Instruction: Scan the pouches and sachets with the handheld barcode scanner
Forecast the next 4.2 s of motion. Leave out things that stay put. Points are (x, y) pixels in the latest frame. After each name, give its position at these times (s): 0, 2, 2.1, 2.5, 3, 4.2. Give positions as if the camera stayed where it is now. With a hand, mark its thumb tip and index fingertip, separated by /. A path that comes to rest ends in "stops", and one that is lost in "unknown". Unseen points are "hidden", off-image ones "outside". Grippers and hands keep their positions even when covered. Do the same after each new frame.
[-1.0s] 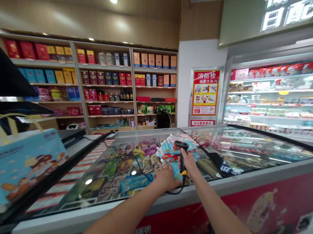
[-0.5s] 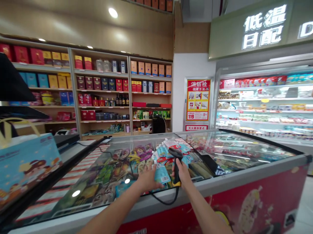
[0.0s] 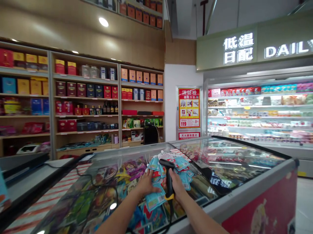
black and yellow barcode scanner: (168, 174) hidden (164, 156) (164, 173) (167, 179) (156, 173)
light blue spouted pouch: (156, 197) (136, 178) (138, 175) (144, 165) (146, 166) (138, 161)
left hand: (159, 194)/(152, 170) (135, 176)/(136, 174) unknown

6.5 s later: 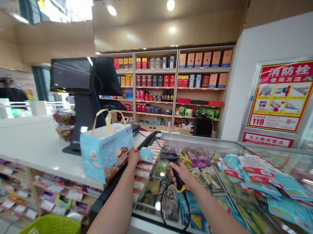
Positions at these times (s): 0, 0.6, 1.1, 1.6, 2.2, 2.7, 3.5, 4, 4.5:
black and yellow barcode scanner: (174, 167) (202, 161) (257, 169) (258, 167) (244, 172) (230, 170) (209, 167) (168, 164) (183, 161)
red and white spouted pouch: hidden hidden hidden (228, 166) (209, 146) (211, 147) (176, 148) (145, 152) (149, 150)
left hand: (141, 151)/(141, 149) (165, 153)/(165, 154) unknown
right hand: (170, 162)/(172, 166) (199, 157)/(200, 162) (252, 165)/(251, 170) (253, 164)/(251, 168) (239, 168)/(240, 175) unknown

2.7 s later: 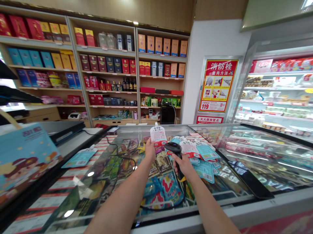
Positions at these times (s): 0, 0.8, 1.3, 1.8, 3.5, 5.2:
black and yellow barcode scanner: (165, 155) (147, 158) (102, 167) (120, 159) (181, 158) (129, 160)
red and white spouted pouch: (158, 136) (122, 144) (80, 158) (85, 154) (80, 158) (80, 158)
left hand: (155, 141)/(154, 135) (118, 149)/(119, 143) (70, 158)/(75, 153) (74, 159)/(81, 153) unknown

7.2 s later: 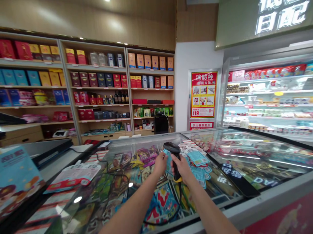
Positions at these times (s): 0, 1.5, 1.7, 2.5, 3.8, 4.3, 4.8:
black and yellow barcode scanner: (175, 157) (164, 167) (152, 172) (85, 188) (186, 160) (181, 165) (179, 167)
light blue spouted pouch: hidden hidden hidden (76, 177) (69, 177) stops
light blue spouted pouch: hidden hidden hidden hidden (178, 160) (159, 147) (158, 147)
right hand: (170, 152)/(172, 158) (159, 163)/(162, 169) (148, 167)/(152, 174) (76, 185)/(84, 189) (184, 157)/(184, 162) (179, 160)/(180, 165) (177, 163)/(178, 169)

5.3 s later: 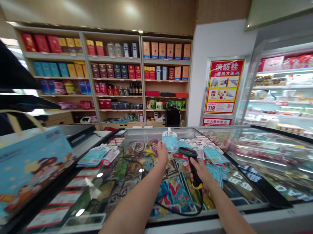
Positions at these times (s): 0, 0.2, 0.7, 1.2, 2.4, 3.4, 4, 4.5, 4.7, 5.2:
black and yellow barcode scanner: (192, 163) (181, 161) (134, 163) (109, 166) (190, 154) (187, 157) (185, 160) (177, 161) (160, 160) (115, 163)
light blue spouted pouch: (170, 141) (160, 143) (112, 150) (98, 157) (94, 159) (94, 159) (94, 159) (94, 159) (94, 159) hidden
light blue spouted pouch: hidden hidden hidden hidden (181, 146) (160, 142) (163, 142) (157, 145) (139, 147) (95, 159)
left hand: (163, 144)/(164, 141) (153, 144)/(154, 142) (104, 151)/(107, 148) (88, 157)/(91, 152) (174, 144)/(173, 144) (152, 144)/(154, 143) (155, 144)/(157, 144) (151, 144)/(153, 144) (132, 146)/(134, 145) (86, 154)/(92, 153)
right hand: (188, 157)/(189, 164) (178, 156)/(179, 163) (128, 157)/(133, 162) (103, 162)/(108, 165) (188, 148)/(189, 155) (184, 152)/(185, 157) (182, 155)/(184, 161) (174, 155)/(176, 162) (157, 155)/(159, 162) (109, 158)/(115, 162)

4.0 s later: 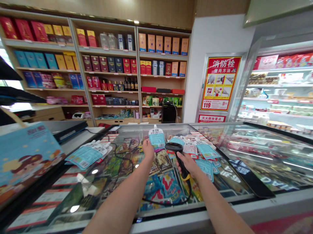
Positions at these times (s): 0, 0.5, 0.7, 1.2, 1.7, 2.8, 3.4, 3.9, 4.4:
black and yellow barcode scanner: (178, 157) (171, 158) (154, 157) (106, 160) (122, 157) (187, 146) (186, 147) (182, 151) (182, 151)
light blue spouted pouch: (157, 138) (151, 141) (132, 143) (85, 156) (87, 161) (107, 150) stops
light blue spouted pouch: hidden hidden hidden hidden hidden (175, 144) (164, 135) (162, 133) (162, 133)
left hand: (149, 141)/(151, 140) (146, 141)/(147, 141) (125, 143)/(128, 142) (76, 152)/(82, 150) (89, 178)/(101, 157) (171, 142)/(168, 143) (163, 140)/(163, 136) (159, 138)/(158, 135) (159, 139)/(157, 133)
right hand: (175, 152)/(177, 157) (168, 152)/(170, 158) (150, 152)/(153, 158) (100, 155)/(106, 159) (118, 152)/(121, 157) (186, 142)/(184, 149) (184, 142)/(184, 148) (179, 146)/(181, 151) (179, 148)/(179, 150)

